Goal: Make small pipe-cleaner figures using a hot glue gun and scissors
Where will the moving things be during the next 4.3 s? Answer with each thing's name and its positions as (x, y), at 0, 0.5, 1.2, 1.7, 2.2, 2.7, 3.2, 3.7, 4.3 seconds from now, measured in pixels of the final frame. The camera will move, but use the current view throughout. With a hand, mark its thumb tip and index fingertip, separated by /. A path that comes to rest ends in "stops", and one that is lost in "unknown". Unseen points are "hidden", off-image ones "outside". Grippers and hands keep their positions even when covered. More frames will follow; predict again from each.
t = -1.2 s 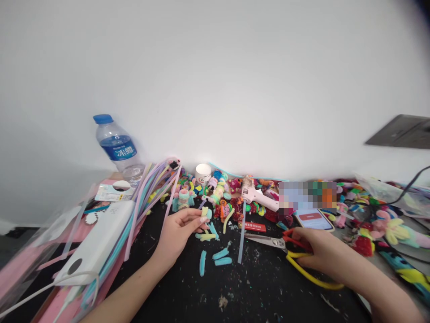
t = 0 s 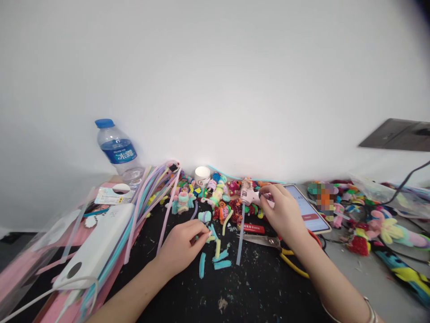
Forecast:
small yellow pipe-cleaner figure: (217, 241) (218, 243) (218, 245) (218, 246) (218, 248) (217, 247) (218, 247) (219, 244) (221, 250)
left hand: (207, 232)/(209, 240) (211, 234)/(214, 243) (215, 241)/(216, 250) (214, 245)/(209, 257) (217, 246)/(210, 256) (217, 247)/(212, 256) (217, 247)/(215, 257) (219, 250)/(217, 247) (221, 244)/(209, 258)
right hand: (263, 197)/(258, 194) (236, 236)/(229, 232) (227, 245)/(217, 244) stops

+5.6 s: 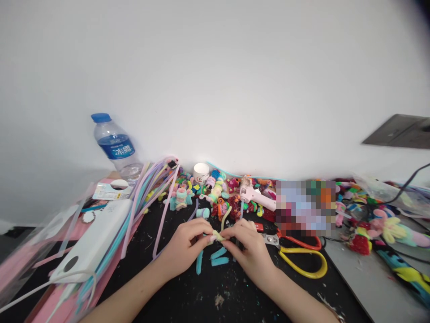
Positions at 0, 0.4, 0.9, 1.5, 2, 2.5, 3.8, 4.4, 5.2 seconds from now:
pink hot glue gun: (251, 194) (251, 194) (251, 194) (251, 194) (253, 194) (268, 196) (256, 205) (256, 206) (282, 203)
small yellow pipe-cleaner figure: (218, 236) (219, 236) (223, 243) (215, 230) (210, 219) (207, 213) (170, 196) (152, 189) (198, 194)
long light-blue pipe cleaner: (228, 175) (228, 175) (228, 175) (228, 175) (228, 175) (228, 175) (154, 169) (145, 185) (143, 185)
left hand: (214, 234)/(217, 241) (216, 236)/(217, 242) (219, 246)/(221, 249) (210, 229)/(213, 238) (204, 221)/(207, 227) (200, 218)/(204, 222) (162, 203)/(164, 200) (148, 196)/(148, 192) (188, 201)/(194, 199)
right hand: (223, 239)/(221, 238) (232, 232)/(229, 241) (235, 231)/(232, 240) (252, 215)/(246, 204) (262, 204)/(262, 190) (265, 202)/(262, 191) (258, 209)/(253, 198) (259, 208)/(254, 198) (271, 206)/(271, 194)

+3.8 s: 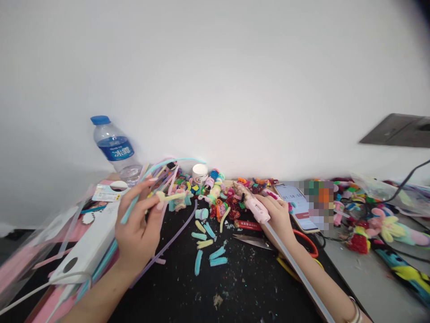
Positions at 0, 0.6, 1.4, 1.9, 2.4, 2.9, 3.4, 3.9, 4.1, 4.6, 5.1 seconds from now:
pink hot glue gun: (254, 205) (254, 206) (279, 204) (256, 210) (250, 215) (251, 215) (251, 213) (251, 212) (251, 212) (253, 210) (252, 197)
small yellow pipe-cleaner figure: (168, 196) (150, 190) (195, 195) (212, 200) (213, 206) (214, 206) (211, 205) (211, 204) (211, 203) (208, 199) (205, 197)
long light-blue pipe cleaner: (152, 170) (143, 186) stops
left hand: (160, 204)/(161, 201) (146, 198)/(146, 193) (186, 201)/(191, 200) (207, 205)/(210, 207) (208, 210)/(213, 213) (207, 211)/(213, 214) (205, 209)/(211, 211) (204, 207)/(209, 208) (203, 208)/(209, 208) (202, 206)/(206, 206) (202, 204)/(204, 205)
right hand: (256, 209)/(251, 199) (257, 209)/(252, 198) (269, 206)/(268, 194) (248, 219)/(244, 220) (244, 224)/(242, 228) (244, 224)/(245, 231) (245, 223)/(245, 228) (245, 221)/(245, 227) (245, 220)/(245, 227) (246, 219)/(245, 224) (259, 209)/(260, 188)

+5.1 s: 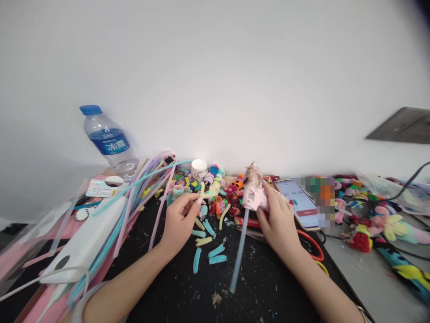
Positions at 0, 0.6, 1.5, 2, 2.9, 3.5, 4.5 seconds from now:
small yellow pipe-cleaner figure: (204, 194) (221, 211) (231, 225) stops
left hand: (201, 201)/(203, 202) (213, 214)/(216, 218) (223, 227)/(226, 231) (224, 229)/(226, 234) (221, 230)/(227, 224) (220, 232)/(224, 231) (219, 229)/(223, 229)
right hand: (261, 207)/(263, 184) (255, 214)/(257, 189) (241, 225)/(234, 216) (242, 225)/(234, 220) stops

